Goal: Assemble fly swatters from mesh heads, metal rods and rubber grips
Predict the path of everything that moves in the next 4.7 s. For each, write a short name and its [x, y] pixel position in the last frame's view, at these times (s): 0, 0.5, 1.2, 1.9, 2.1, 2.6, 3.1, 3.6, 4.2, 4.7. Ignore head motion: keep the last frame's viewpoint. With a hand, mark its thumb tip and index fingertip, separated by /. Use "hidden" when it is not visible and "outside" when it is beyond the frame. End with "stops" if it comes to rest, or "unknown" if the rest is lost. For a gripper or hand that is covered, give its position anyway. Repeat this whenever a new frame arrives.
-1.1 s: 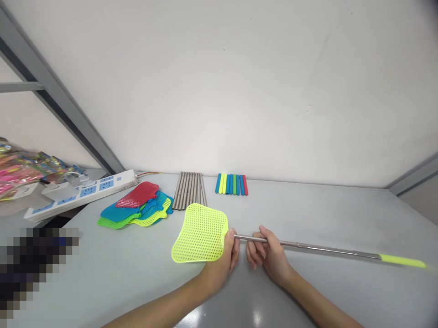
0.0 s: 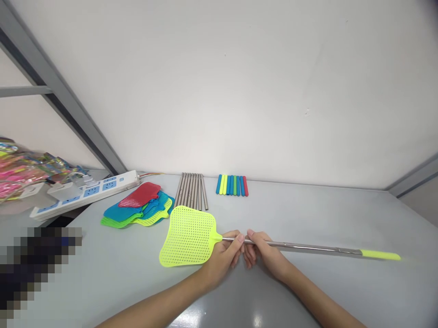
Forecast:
neon yellow fly swatter with metal rod: [268, 243] [256, 222] [268, 233] [257, 229] [255, 233] [251, 235] [249, 238] [251, 242] [252, 243] [251, 239]
left hand: [241, 233]/[242, 253] [225, 222]/[230, 242] [252, 255]/[255, 246] [236, 231]/[254, 233] [235, 232]/[253, 231] [234, 233]/[251, 230] [232, 234]/[250, 231] [234, 237]/[253, 235] [239, 238]/[257, 236] [237, 234]/[254, 229]
right hand: [250, 230]/[255, 261] [266, 212]/[276, 231] [288, 200]/[289, 214] [282, 203]/[283, 221] [272, 210]/[278, 234] [265, 218]/[272, 248] [262, 223]/[268, 257] [258, 228]/[264, 264] [253, 231]/[259, 270] [255, 225]/[252, 259]

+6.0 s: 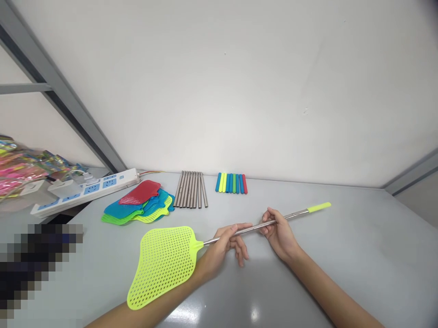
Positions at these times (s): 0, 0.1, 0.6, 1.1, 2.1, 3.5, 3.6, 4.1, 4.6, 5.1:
neon yellow fly swatter with metal rod: [250, 229] [253, 228] [260, 227] [265, 227] [270, 240] [263, 245] [264, 242] [263, 227] [263, 219] [267, 216]
left hand: [235, 225]/[250, 224] [235, 225]/[250, 224] [239, 226]/[250, 228] [243, 230]/[251, 244] [255, 262]/[253, 271] [253, 257]/[254, 266] [254, 256]/[254, 266] [240, 231]/[243, 251] [231, 220]/[243, 232] [228, 218]/[239, 221]
right hand: [270, 208]/[268, 220] [273, 208]/[271, 219] [281, 205]/[278, 217] [284, 204]/[284, 214] [281, 208]/[288, 224] [266, 219]/[274, 236] [267, 217]/[274, 233] [274, 207]/[278, 216] [284, 206]/[287, 209] [289, 205]/[292, 214]

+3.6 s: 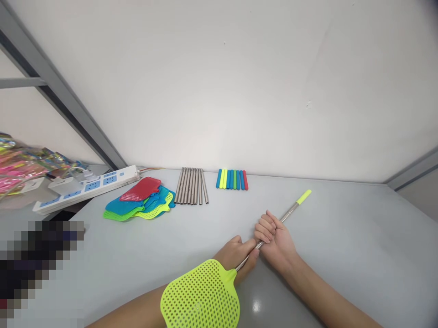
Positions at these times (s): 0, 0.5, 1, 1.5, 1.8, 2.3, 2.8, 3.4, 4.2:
neon yellow fly swatter with metal rod: [266, 238] [264, 223] [265, 215] [268, 212] [271, 210] [272, 212] [271, 213] [272, 213] [264, 210]
left hand: [255, 251]/[255, 261] [241, 227]/[245, 247] [232, 216]/[244, 227] [229, 215]/[240, 217] [229, 213]/[238, 217] [231, 214]/[232, 218] [230, 213]/[230, 219] [227, 211]/[225, 208] [221, 206]/[219, 207]
right hand: [268, 213]/[275, 229] [275, 203]/[279, 212] [285, 202]/[288, 205] [290, 201]/[293, 210] [294, 200]/[296, 208] [292, 199]/[297, 208] [289, 199]/[295, 209] [290, 198]/[292, 211] [281, 201]/[273, 208]

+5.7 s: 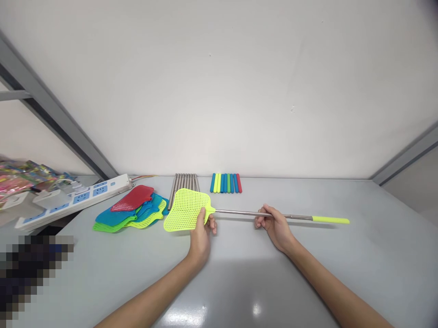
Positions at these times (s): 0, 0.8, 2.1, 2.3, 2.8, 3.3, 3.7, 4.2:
neon yellow fly swatter with metal rod: [253, 213] [254, 212] [258, 212] [259, 214] [252, 221] [254, 225] [253, 230] [251, 239]
left hand: [206, 209]/[210, 216] [207, 209]/[211, 215] [238, 234]/[242, 243] [240, 244]/[252, 237] [213, 232]/[229, 222] [225, 232]/[228, 236] [229, 239]/[229, 244] [228, 247]/[227, 254]
right hand: [267, 205]/[265, 220] [267, 204]/[265, 222] [268, 206]/[268, 223] [267, 208]/[268, 226] [261, 216]/[260, 235] [258, 217]/[258, 237] [253, 219]/[252, 249] [249, 227]/[246, 263]

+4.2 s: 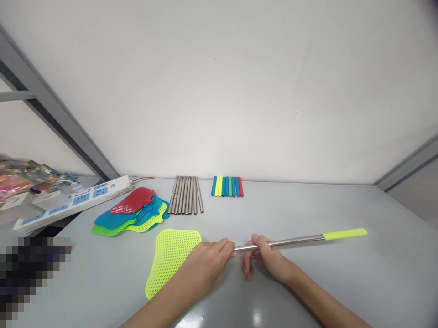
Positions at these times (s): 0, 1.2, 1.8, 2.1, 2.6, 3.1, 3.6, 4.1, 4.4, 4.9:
neon yellow fly swatter with metal rod: [253, 247] [266, 229] [278, 221] [278, 224] [277, 223] [276, 223] [277, 226] [280, 228] [282, 230] [284, 230]
left hand: [229, 254]/[229, 261] [230, 243]/[237, 238] [218, 224]/[215, 199] [216, 220]/[209, 198] [221, 225]/[222, 211] [222, 229]/[221, 217] [226, 233]/[226, 224] [228, 237]/[229, 228] [231, 238]/[231, 230] [232, 238]/[232, 229]
right hand: [252, 234]/[249, 273] [263, 221]/[262, 242] [275, 214]/[276, 232] [275, 217]/[273, 234] [276, 211]/[276, 232] [271, 214]/[275, 235] [266, 218]/[272, 239] [263, 221]/[269, 243] [261, 223]/[267, 247] [261, 221]/[264, 246]

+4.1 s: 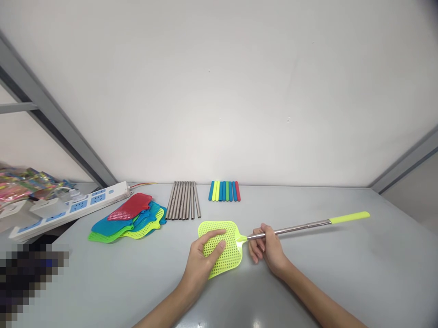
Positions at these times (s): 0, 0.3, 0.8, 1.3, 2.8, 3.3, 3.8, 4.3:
neon yellow fly swatter with metal rod: [275, 232] [277, 234] [279, 234] [276, 233] [262, 219] [261, 220] [265, 227] [264, 230]
left hand: [225, 242]/[226, 234] [227, 243]/[228, 235] [228, 243]/[229, 234] [225, 239]/[227, 227] [217, 226]/[217, 219] [217, 230]/[218, 220] [221, 240]/[221, 232] [220, 240]/[219, 230]
right hand: [259, 225]/[265, 247] [257, 228]/[263, 251] [257, 226]/[260, 251] [256, 224]/[256, 247] [295, 202]/[299, 216] [295, 203]/[300, 218] [297, 207]/[300, 220] [295, 210]/[299, 223]

